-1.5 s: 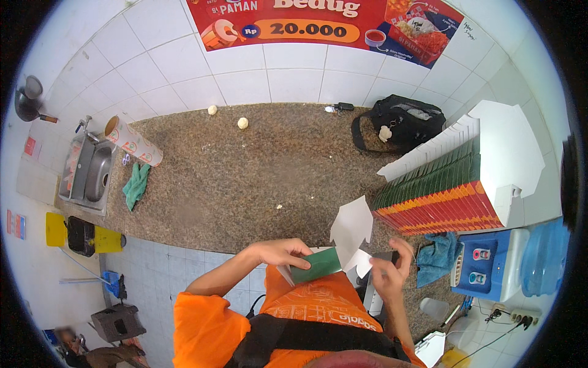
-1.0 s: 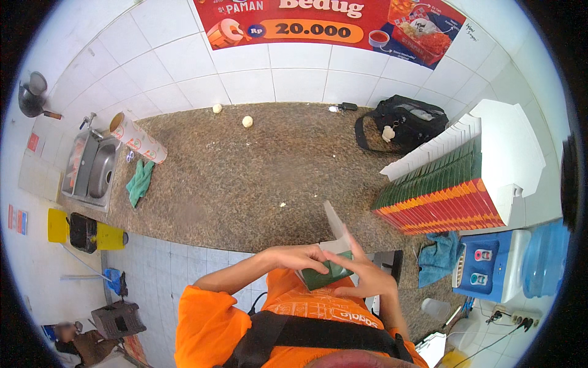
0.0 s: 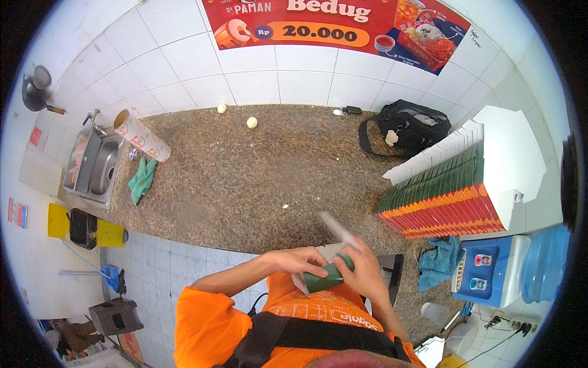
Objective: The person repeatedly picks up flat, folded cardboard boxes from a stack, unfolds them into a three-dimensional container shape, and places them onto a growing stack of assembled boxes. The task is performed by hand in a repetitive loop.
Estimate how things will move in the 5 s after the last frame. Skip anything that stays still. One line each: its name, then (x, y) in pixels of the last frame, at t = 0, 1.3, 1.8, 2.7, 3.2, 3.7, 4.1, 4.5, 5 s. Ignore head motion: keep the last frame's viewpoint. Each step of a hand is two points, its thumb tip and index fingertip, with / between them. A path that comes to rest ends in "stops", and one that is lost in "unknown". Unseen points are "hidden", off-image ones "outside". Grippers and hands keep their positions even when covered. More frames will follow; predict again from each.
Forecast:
red and green cardboard food box: (325, 263) (345, 230) (352, 226) (352, 234) (337, 207) (329, 209) (329, 248) (335, 246) (345, 205)
left hand: (326, 276)/(321, 280) (330, 269)/(337, 257) (337, 232)/(330, 202) (337, 232)/(336, 206) (283, 187)/(301, 189) (296, 218)/(296, 205) (301, 234)/(298, 216) (306, 231)/(304, 227) (299, 207)/(297, 195)
right hand: (337, 260)/(342, 256) (336, 266)/(338, 255) (356, 225)/(359, 213) (351, 230)/(359, 232) (345, 255)/(342, 249) (354, 252)/(356, 243) (368, 251)/(364, 236) (364, 250)/(356, 245) (388, 300)/(403, 285)

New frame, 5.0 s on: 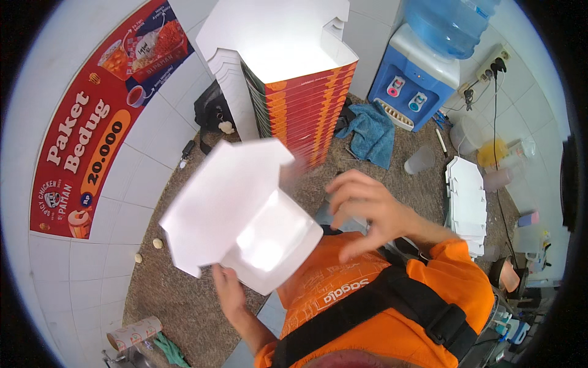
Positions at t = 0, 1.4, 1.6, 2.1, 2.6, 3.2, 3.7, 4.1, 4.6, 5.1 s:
red and green cardboard food box: (246, 217) (224, 45) (233, 36) (252, 16) (241, 26) (233, 37) (267, 28) (291, 24) (269, 37) (261, 65)
stack of assembled red and green boxes: (290, 112) (290, 112) (290, 112) (290, 112) (290, 112) (290, 112) (292, 122) (295, 118) (275, 110) (277, 117)
left hand: (223, 262)/(218, 253) (261, 97)/(261, 91) (264, 98)/(263, 92) (215, 60)/(220, 64) (217, 66)/(217, 67) (282, 85)/(268, 81) (286, 82)/(271, 83) (283, 82)/(267, 80) (289, 128)/(239, 119) (288, 136)/(243, 132)
right hand: (334, 246)/(331, 222) (304, 69)/(290, 53) (305, 72)/(294, 60) (231, 61)/(241, 49) (243, 71)/(256, 69) (322, 62)/(314, 54) (321, 56)/(319, 53) (318, 65)/(312, 61) (304, 45)/(286, 49) (307, 63)/(290, 66)

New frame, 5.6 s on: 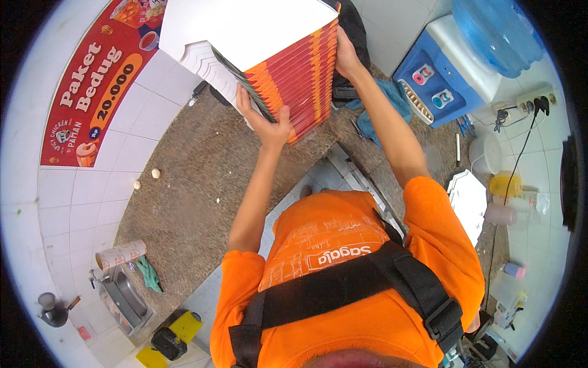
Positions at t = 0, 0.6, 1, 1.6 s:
left hand: (285, 104)/(241, 88) (226, 98)/(229, 93) (229, 136)/(231, 130) (272, 233)/(288, 210)
right hand: (333, 21)/(317, 15) (325, 14)/(315, 13) (354, 51)/(347, 52) (309, 199)/(306, 198)

